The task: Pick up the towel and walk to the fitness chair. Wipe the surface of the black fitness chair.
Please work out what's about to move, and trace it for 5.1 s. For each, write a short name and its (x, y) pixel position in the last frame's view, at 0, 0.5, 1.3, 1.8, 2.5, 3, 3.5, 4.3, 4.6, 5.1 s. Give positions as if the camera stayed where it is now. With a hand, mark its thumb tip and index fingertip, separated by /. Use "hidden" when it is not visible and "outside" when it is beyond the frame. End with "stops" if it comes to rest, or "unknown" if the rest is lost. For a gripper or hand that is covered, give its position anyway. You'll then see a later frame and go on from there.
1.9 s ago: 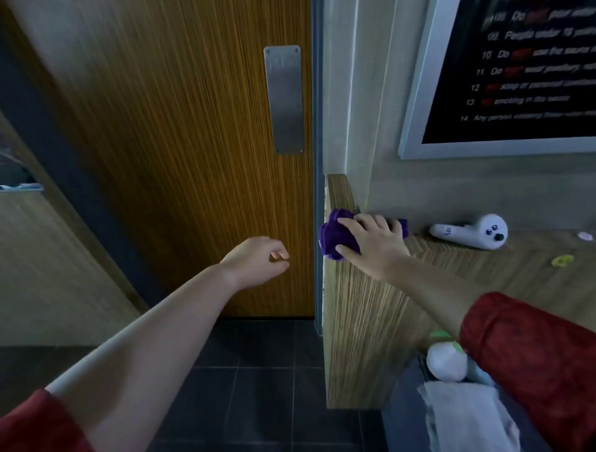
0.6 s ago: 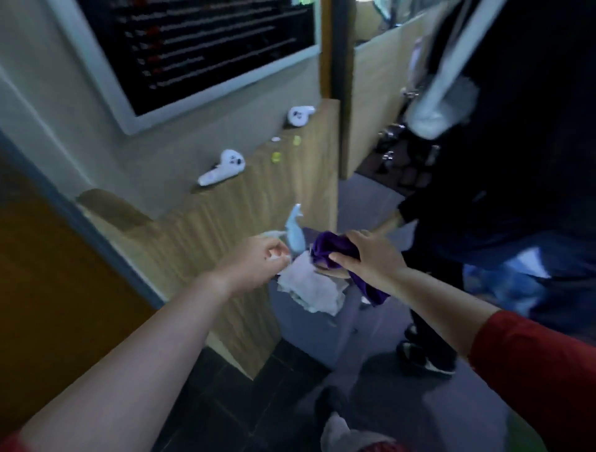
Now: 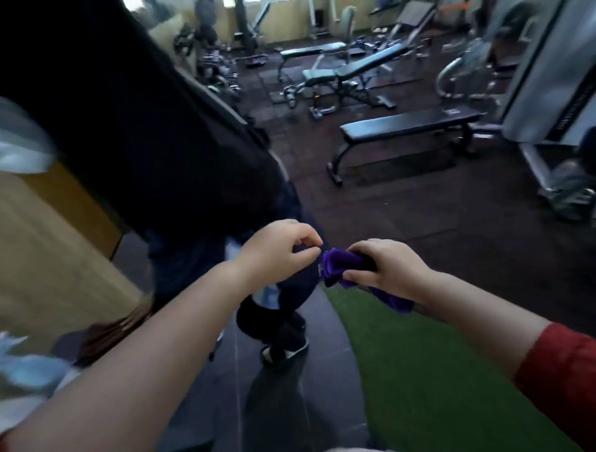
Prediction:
purple towel: (346, 264) (563, 187) (535, 94) (498, 55) (477, 49) (487, 51) (483, 64) (455, 112) (454, 109) (448, 110)
left hand: (316, 251)/(320, 247) (508, 177)/(509, 176) (499, 96)/(499, 97) (475, 59)/(475, 61) (454, 53)/(454, 55) (468, 54)/(467, 56) (469, 69)/(467, 70) (450, 114)/(449, 114) (448, 114)/(447, 114) (445, 118)/(441, 116)
right hand: (343, 276)/(347, 256) (558, 189)/(565, 184) (529, 93)/(534, 94) (496, 56)/(498, 56) (475, 49)/(477, 50) (487, 51)/(486, 51) (484, 65)/(481, 65) (456, 114)/(454, 110) (454, 110)/(451, 108) (449, 111)/(445, 109)

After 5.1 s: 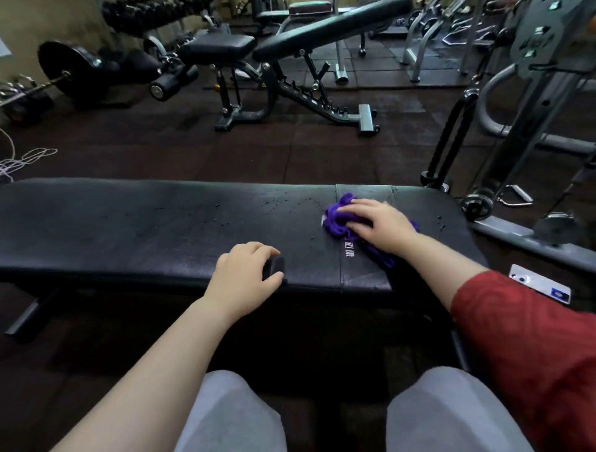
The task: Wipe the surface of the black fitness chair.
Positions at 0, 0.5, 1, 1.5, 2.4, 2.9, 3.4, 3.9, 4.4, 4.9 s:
purple towel: (345, 220) (315, 251) (307, 242) (300, 198) (269, 191) (228, 236) (216, 243) (256, 190) (277, 252) (346, 236)
left hand: (280, 270)/(278, 252) (273, 273)/(271, 259) (269, 279)/(265, 260) (253, 272)/(241, 253) (220, 277)/(203, 256) (217, 280)/(184, 254) (217, 280)/(182, 255) (216, 278)/(182, 255) (238, 272)/(208, 239) (319, 260)/(297, 227)
right hand: (348, 226)/(338, 212) (321, 260)/(307, 245) (311, 250)/(297, 234) (301, 202)/(295, 188) (269, 194)/(266, 182) (240, 243)/(221, 233) (225, 251)/(206, 238) (258, 193)/(257, 179) (290, 261)/(272, 246) (354, 241)/(343, 229)

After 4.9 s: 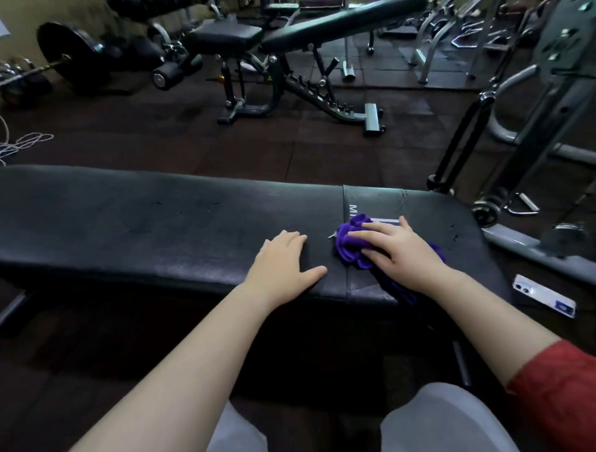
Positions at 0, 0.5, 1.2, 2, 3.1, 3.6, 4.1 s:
purple towel: (356, 241) (383, 192) (393, 190) (454, 242) (447, 227) (405, 219) (363, 231)
left hand: (326, 266)/(304, 230) (337, 259)/(319, 224) (338, 258)/(320, 224) (392, 267)/(383, 236) (396, 270)/(382, 234) (393, 271)/(380, 235) (309, 270)/(298, 243)
right hand: (364, 248)/(352, 234) (386, 195)/(385, 184) (401, 192)/(396, 181) (460, 251)/(458, 232) (452, 233)/(446, 215) (410, 225)/(401, 208) (367, 238)/(362, 221)

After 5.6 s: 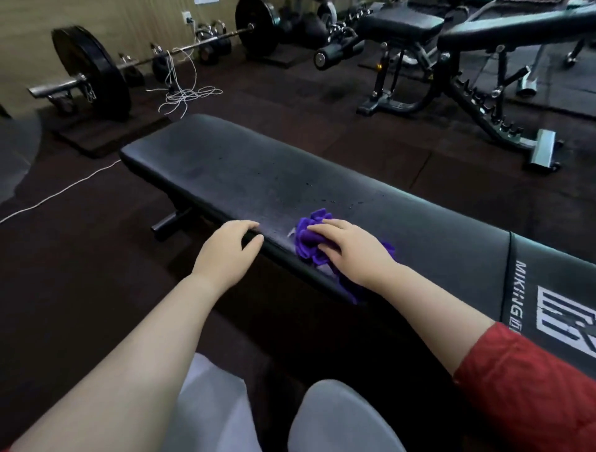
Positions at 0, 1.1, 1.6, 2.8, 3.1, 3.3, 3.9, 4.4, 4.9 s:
purple towel: (315, 239) (298, 203) (330, 168) (307, 157) (250, 193) (273, 192) (250, 197) (209, 180) (235, 145)
left hand: (259, 235)/(257, 223) (250, 221)/(239, 205) (245, 208)/(233, 194) (220, 196)/(208, 183) (205, 191)/(194, 178) (202, 181)/(190, 170) (204, 176)/(203, 164) (172, 159)/(172, 146) (177, 165)/(168, 149)
right hand: (321, 244)/(311, 227) (304, 211)/(293, 196) (334, 171)/(332, 160) (315, 161)/(311, 152) (258, 197)/(248, 191) (285, 195)/(271, 186) (259, 207)/(249, 191) (210, 189)/(208, 175) (237, 154)/(238, 142)

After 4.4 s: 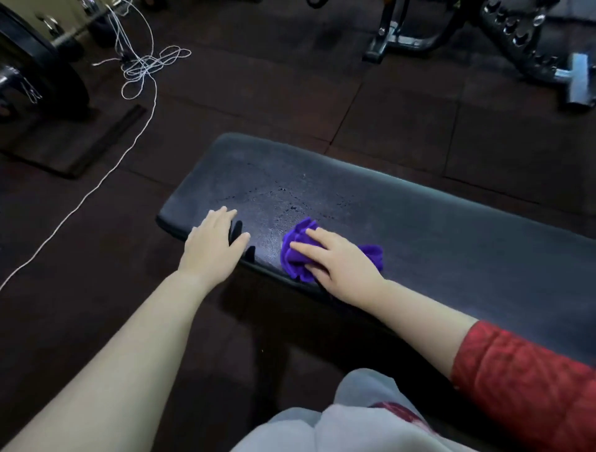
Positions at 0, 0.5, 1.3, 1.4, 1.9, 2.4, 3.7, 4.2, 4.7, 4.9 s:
purple towel: (302, 253) (306, 187) (272, 218) (283, 190) (278, 238) (267, 187) (217, 234) (185, 206) (207, 170) (237, 161)
left hand: (245, 233)/(232, 208) (253, 238)/(229, 214) (245, 250)/(221, 222) (246, 250)/(222, 222) (244, 251)/(214, 223) (245, 253)/(208, 224) (195, 246)/(166, 232) (185, 233)/(163, 219) (207, 238)/(171, 216) (208, 238)/(171, 217)
right hand: (309, 267)/(298, 246) (313, 200)/(307, 181) (286, 223)/(270, 211) (294, 194)/(280, 182) (293, 243)/(276, 233) (275, 198)/(263, 181) (228, 239)/(207, 225) (197, 208)/(175, 195) (214, 171)/(200, 156) (245, 167)/(235, 149)

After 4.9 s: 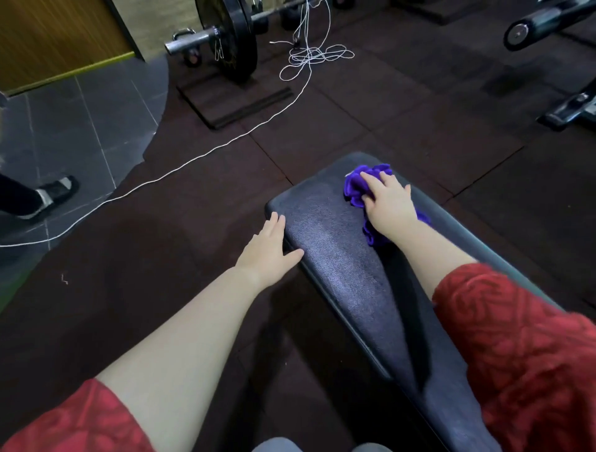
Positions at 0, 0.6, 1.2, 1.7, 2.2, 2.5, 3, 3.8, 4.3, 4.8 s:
purple towel: (362, 186) (313, 190) (389, 184) (456, 225) (387, 307) (460, 283) (467, 344) outside outside outside
left hand: (302, 249)/(280, 212) (315, 245)/(287, 197) (322, 247)/(292, 197) (322, 247)/(292, 198) (347, 245)/(331, 214) (371, 276)/(362, 244) (405, 334)/(392, 298) outside outside outside
right hand: (367, 196)/(366, 173) (323, 196)/(311, 176) (393, 192)/(395, 172) (463, 233)/(468, 211) (397, 327)/(382, 301) (471, 300)/(459, 274) (479, 367)/(465, 333) outside outside outside

